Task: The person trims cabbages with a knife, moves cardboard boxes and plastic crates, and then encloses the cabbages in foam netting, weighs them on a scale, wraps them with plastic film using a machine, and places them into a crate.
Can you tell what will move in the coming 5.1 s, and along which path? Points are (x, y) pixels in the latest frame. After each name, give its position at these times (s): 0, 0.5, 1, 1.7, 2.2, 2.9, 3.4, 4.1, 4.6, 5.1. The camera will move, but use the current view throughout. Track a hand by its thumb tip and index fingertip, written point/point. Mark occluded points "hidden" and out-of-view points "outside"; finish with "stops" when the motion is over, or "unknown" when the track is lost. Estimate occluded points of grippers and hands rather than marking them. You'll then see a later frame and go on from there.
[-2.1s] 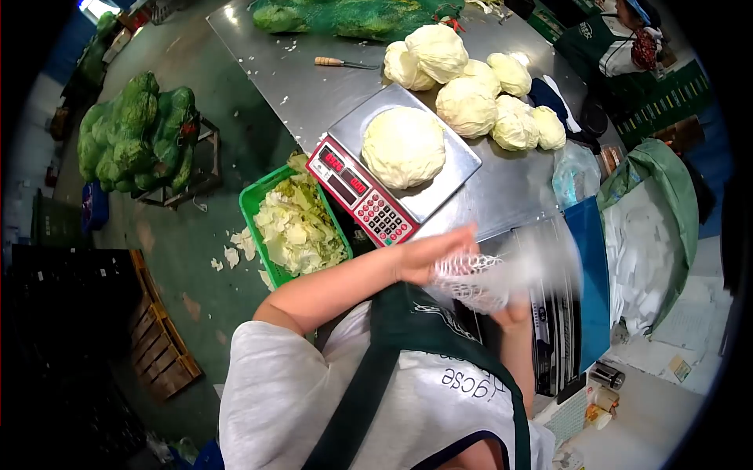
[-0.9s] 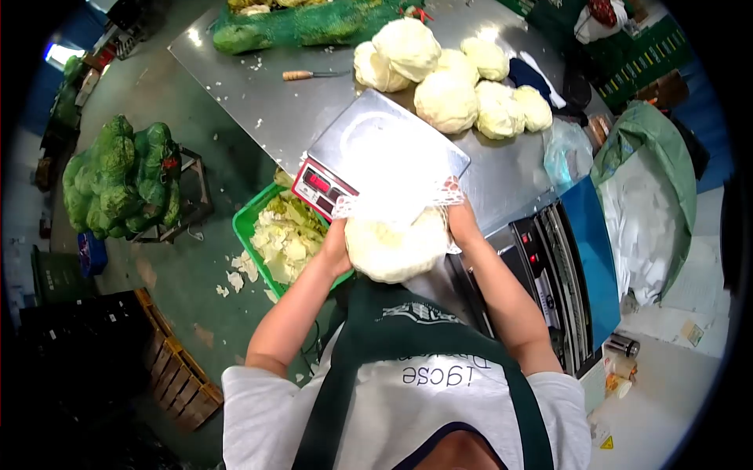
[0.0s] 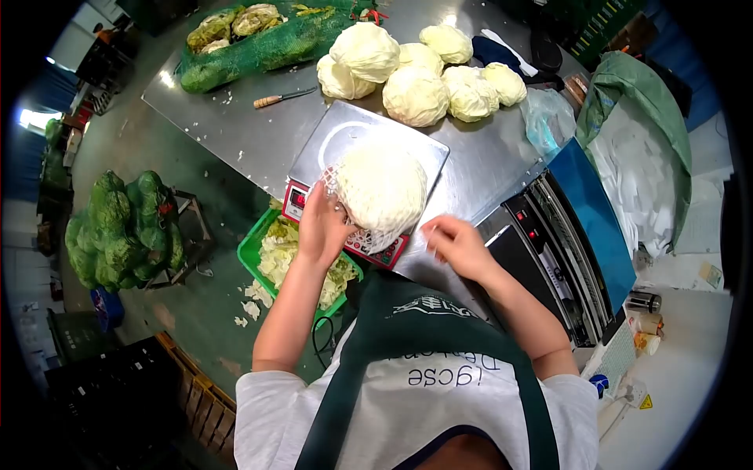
pale trimmed cabbage: (381, 188) (383, 199) (637, 231) (624, 241) (624, 241) (602, 301) (533, 328) (492, 340) (502, 402) (487, 408)
white foam net sleeve: (376, 197) (380, 207) (634, 231) (623, 241) (623, 241) (600, 302) (532, 329) (492, 340) (502, 401) (487, 408)
clear plastic film sheet: hidden hidden hidden (573, 257) (648, 233) (584, 293) (513, 317) (485, 328) (488, 386) (484, 407)
left hand: (320, 183)/(347, 171) (353, 205)/(349, 193) (611, 214)/(644, 210) (575, 226)/(581, 243) (653, 186)/(671, 189) (597, 293)/(584, 288) (506, 287)/(496, 300) (496, 334)/(497, 327) (534, 392)/(519, 407) (524, 409)/(521, 397)
right hand: (424, 232)/(423, 222) (406, 194)/(415, 188) (622, 268)/(657, 252) (602, 301)/(600, 297) (672, 289)/(685, 271) (600, 332)/(592, 318) (554, 374)/(540, 366) (516, 354)/(511, 351) (555, 428)/(567, 404) (494, 420)/(497, 408)

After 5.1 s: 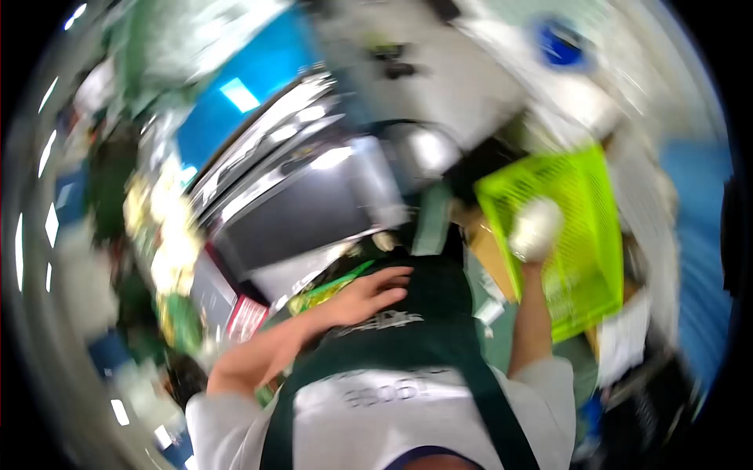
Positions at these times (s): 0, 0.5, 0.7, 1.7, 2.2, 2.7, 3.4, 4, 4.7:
pale trimmed cabbage: (535, 229) (503, 218) stops
pale trimmed cabbage: (180, 249) (180, 249) (180, 249) (174, 248) (155, 263) (208, 309) (191, 330) (191, 330) (202, 312)
white foam net sleeve: (535, 229) (503, 218) stops
white foam net sleeve: hidden hidden hidden hidden (200, 47) (53, 145) (196, 349) (196, 331) (192, 308)
clear plastic film sheet: (535, 229) (503, 218) stops
left hand: (402, 294)/(408, 269) (200, 283)/(196, 279) (177, 277)/(183, 275) (180, 254)/(167, 254) (157, 268)/(147, 272) (201, 327)/(212, 326) (181, 328)/(183, 323) (212, 345)/(219, 329) (194, 320)/(207, 315)
right hand: (552, 235)/(540, 217) (556, 196)/(561, 194) (491, 80)/(504, 67) (221, 7)/(218, 1) (183, 25)/(182, 18) unknown

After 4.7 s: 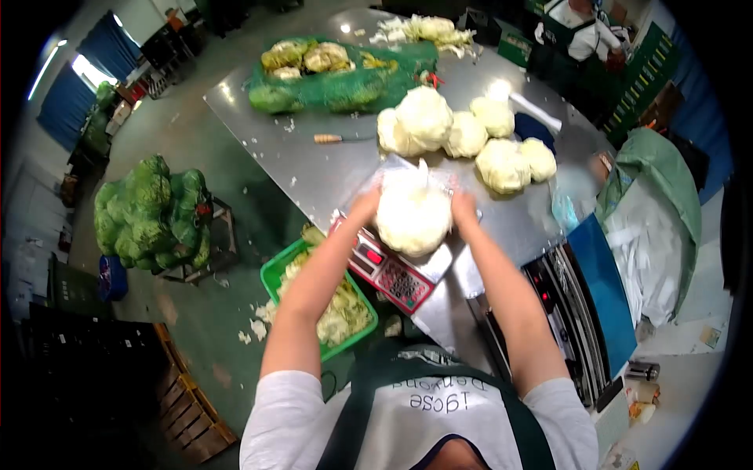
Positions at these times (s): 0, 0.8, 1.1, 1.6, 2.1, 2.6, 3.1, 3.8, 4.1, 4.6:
pale trimmed cabbage: (414, 217) (424, 316) (434, 229) (426, 223) (408, 233) (612, 294) (643, 316) (643, 316) (619, 307) (572, 371)
white foam net sleeve: (414, 194) (426, 314) (433, 232) (425, 226) (407, 236) (611, 294) (643, 316) (643, 316) (619, 307) (572, 371)
clear plastic film sheet: hidden hidden hidden hidden hidden hidden hidden (649, 320) (623, 307) (577, 365)
left hand: (384, 182)/(377, 192) (388, 288)/(412, 284) (388, 227)/(415, 218) (413, 222)/(405, 199) (399, 246)/(373, 226) (575, 304)/(610, 309) (609, 316)/(627, 320) (656, 268)/(662, 275) (609, 300)/(634, 279) (589, 342)/(552, 367)
right hand: (451, 180)/(453, 192) (459, 337)/(449, 325) (452, 265)/(456, 268) (440, 231)/(442, 212) (443, 222)/(447, 224) (638, 288)/(616, 275) (646, 329)/(648, 324) (668, 370)/(675, 355) (613, 334)/(639, 311) (593, 397)/(572, 376)

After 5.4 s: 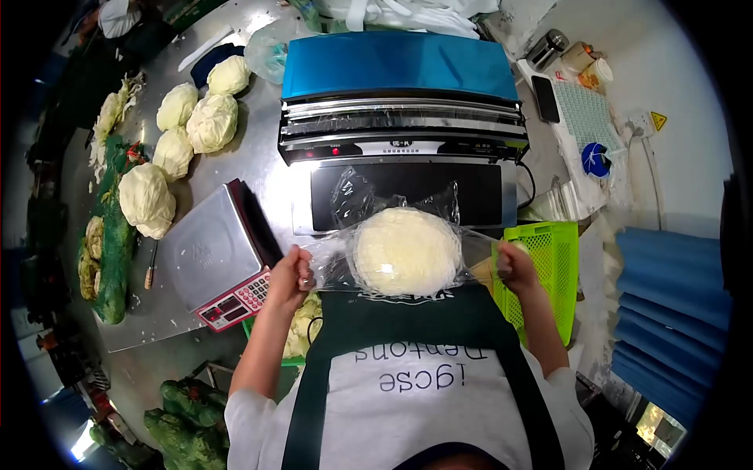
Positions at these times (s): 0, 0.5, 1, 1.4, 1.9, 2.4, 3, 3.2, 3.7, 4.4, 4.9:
pale trimmed cabbage: (406, 251) (421, 295) (517, 301) (525, 304) (527, 293) hidden hidden hidden hidden hidden hidden
pale trimmed cabbage: (212, 122) (212, 122) (212, 122) (212, 122) (212, 122) (220, 120) (217, 107) (219, 107) (237, 92) (196, 92) (170, 244)
white foam net sleeve: (406, 251) (421, 295) (517, 301) (525, 304) (527, 293) hidden hidden hidden hidden hidden hidden
white foam net sleeve: hidden hidden hidden hidden hidden hidden (360, 9) outside outside (391, 111) (386, 180)
clear plastic film sheet: (404, 244) (421, 288) (515, 298) (525, 304) (527, 293) hidden hidden hidden hidden hidden hidden
left hand: (294, 246)/(305, 257) (444, 249)/(448, 237) (534, 277)/(521, 298) (499, 285)/(488, 279) (283, 197)/(283, 192) (197, 138)/(202, 149) (219, 109)/(191, 128) (220, 107)/(194, 121) (240, 113)/(223, 72) (205, 115)/(172, 85) (187, 257)/(157, 230)
right hand: (502, 243)/(502, 250) (435, 278)/(419, 274) (541, 278)/(526, 273) (540, 311)/(531, 303) (579, 236)/(582, 234) outside outside outside outside (375, 88)/(379, 70) (346, 140)/(339, 136)

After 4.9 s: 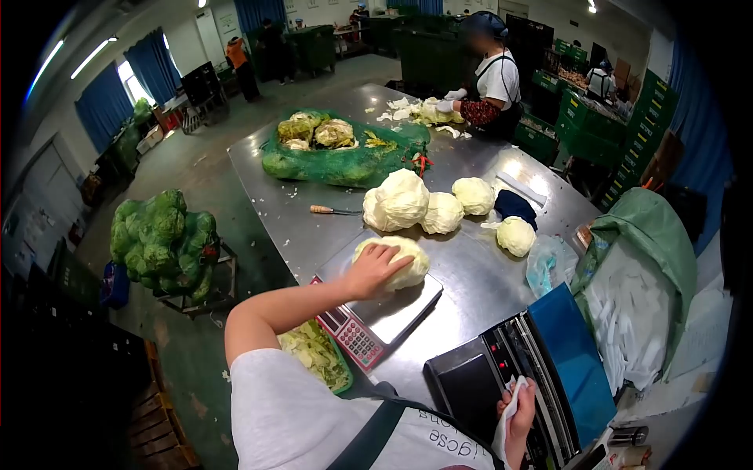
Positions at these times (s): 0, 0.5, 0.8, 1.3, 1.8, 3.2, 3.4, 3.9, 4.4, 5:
pale trimmed cabbage: (392, 262) (382, 288) (382, 288) (382, 288) (382, 288) (374, 333) (367, 370) (376, 342) (364, 295) (357, 286)
white foam net sleeve: (507, 421) (476, 431) (467, 434) (468, 435) (434, 397) (383, 316) (379, 354) (378, 346) (368, 302) (362, 292)
left hand: (392, 288)/(413, 259) (416, 358)/(434, 324) (458, 398)/(471, 373) (442, 374)/(448, 373) (423, 381)/(438, 399) (346, 300)/(371, 306) (342, 327)/(369, 334) (337, 334)/(358, 329) (341, 291)/(352, 284) (355, 291)/(325, 268)
right hand: (524, 386)/(524, 380) (478, 388)/(482, 385) (472, 382)/(480, 379) (478, 375)/(454, 380) (485, 354)/(467, 350) (419, 299)/(411, 304) (423, 322)/(412, 322) (407, 376)/(404, 374) (397, 303)/(406, 288) (369, 298)/(368, 292)

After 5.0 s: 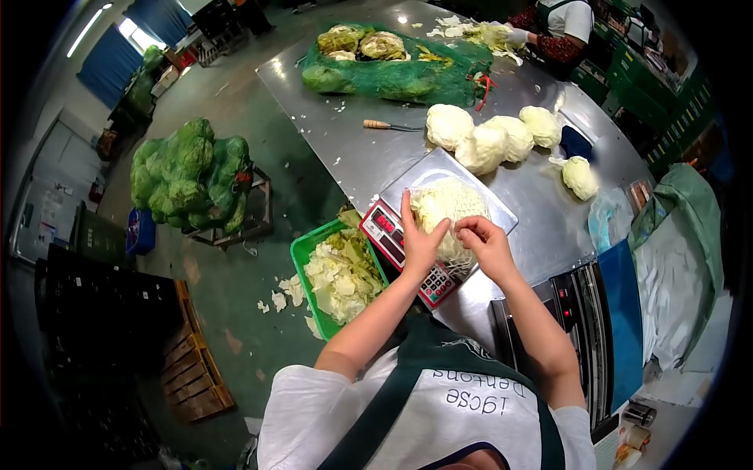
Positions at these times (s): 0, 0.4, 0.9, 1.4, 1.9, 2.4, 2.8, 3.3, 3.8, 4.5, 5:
pale trimmed cabbage: (448, 216) (446, 214) (444, 213) (436, 217) (452, 220) (461, 222) (495, 235) (639, 321) (635, 332) (635, 332) (632, 361)
white foam net sleeve: (452, 223) (445, 221) (445, 219) (438, 224) (454, 223) (460, 225) (493, 239) (637, 323) (635, 333) (635, 333) (631, 361)
clear plastic film sheet: hidden hidden hidden hidden hidden hidden hidden hidden (611, 351) (643, 324) (631, 360)
left hand: (443, 221)/(406, 192) (421, 214)/(391, 195) (433, 223)/(404, 195) (392, 217)/(386, 208) (430, 233)/(417, 211) (445, 198)/(425, 192) (496, 207)/(487, 190) (658, 295)/(656, 285) (602, 308)/(609, 324) (651, 288)/(669, 296) (619, 350)/(644, 328)
right hand: (463, 232)/(460, 224) (456, 241)/(458, 221) (436, 232)/(433, 228) (455, 223)/(463, 198) (483, 209)/(474, 204) (501, 223)/(481, 236) (523, 242)/(527, 241) (653, 341)/(651, 342) (612, 393)/(614, 383) (651, 371)/(670, 353) (619, 395)/(640, 369)

